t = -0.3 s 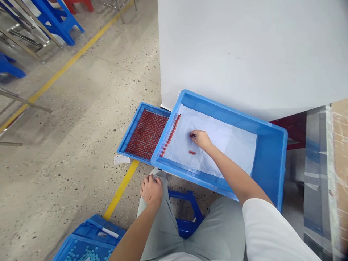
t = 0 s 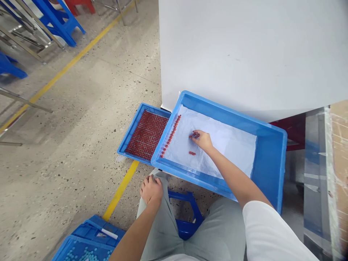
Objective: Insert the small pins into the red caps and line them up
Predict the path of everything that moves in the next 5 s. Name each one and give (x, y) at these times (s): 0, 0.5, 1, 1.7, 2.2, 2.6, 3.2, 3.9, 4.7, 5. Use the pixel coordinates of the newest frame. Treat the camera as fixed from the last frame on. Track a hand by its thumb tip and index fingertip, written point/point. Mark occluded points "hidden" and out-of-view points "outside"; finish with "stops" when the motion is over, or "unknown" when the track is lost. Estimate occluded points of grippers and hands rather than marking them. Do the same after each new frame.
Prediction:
small red cap: (192, 136) (189, 125) (181, 115) (181, 114) (181, 114) (181, 114) (181, 114) hidden hidden hidden
small red cap: (194, 154) (194, 154) (194, 154) (194, 154) (194, 153) (197, 148) (187, 113) (183, 112) (185, 109) (182, 111)
right hand: (193, 138)/(192, 132) (190, 127)/(189, 123) (185, 115)/(183, 109) (184, 115)/(182, 109) (195, 156)/(194, 151) (197, 149)/(194, 147) (188, 115)/(186, 110) (185, 114)/(183, 109) (183, 111)/(184, 110) (181, 113)/(183, 111)

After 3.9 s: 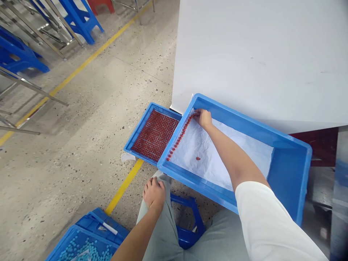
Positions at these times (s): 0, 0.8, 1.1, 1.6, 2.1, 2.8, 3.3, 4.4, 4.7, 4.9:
small red cap: (198, 158) (198, 158) (198, 158) (198, 158) (198, 158) (197, 157) (197, 145) (201, 133) (203, 132) (203, 130)
right hand: (195, 117)/(194, 112) (194, 115)/(195, 114) (192, 116)/(194, 115) (192, 115)/(194, 115) (198, 118)/(197, 118) (198, 161)/(195, 159) (198, 148)/(199, 142) (200, 134)/(202, 130) (202, 133)/(203, 130) (203, 131)/(204, 129)

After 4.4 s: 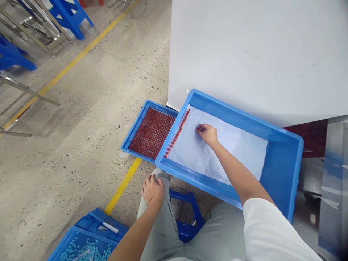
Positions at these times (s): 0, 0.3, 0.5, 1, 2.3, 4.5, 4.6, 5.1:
small red cap: (198, 129) (199, 128) (200, 126) (196, 113) (197, 113) outside hidden outside
right hand: (197, 130)/(198, 126) (199, 129)/(200, 126) (200, 127)/(201, 125) (197, 114)/(198, 110) (197, 117)/(196, 113) outside unknown

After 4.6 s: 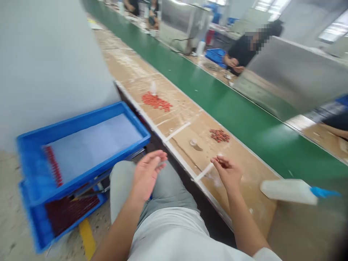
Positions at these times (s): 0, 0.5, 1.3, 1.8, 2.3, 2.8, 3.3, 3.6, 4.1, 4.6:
small red cap: (217, 160) (97, 209) (24, 169) (58, 143) (55, 143) (49, 143) (42, 145) stops
left hand: (160, 159)/(161, 154) (107, 203)/(116, 194) (48, 189)/(60, 181) (92, 193)/(95, 192) (93, 195)/(96, 193) stops
right hand: (213, 160)/(217, 158) (115, 201)/(104, 202) (42, 162)/(51, 159) (64, 143)/(66, 141) (62, 143)/(64, 141) (57, 142)/(59, 141) (51, 143)/(51, 142) stops

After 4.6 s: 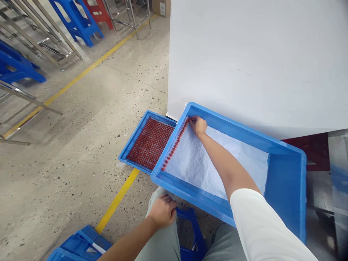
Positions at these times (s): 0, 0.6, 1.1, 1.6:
right hand: (191, 120)/(191, 118) (191, 120)/(191, 118) (197, 124)/(196, 121) (230, 199)/(228, 190)

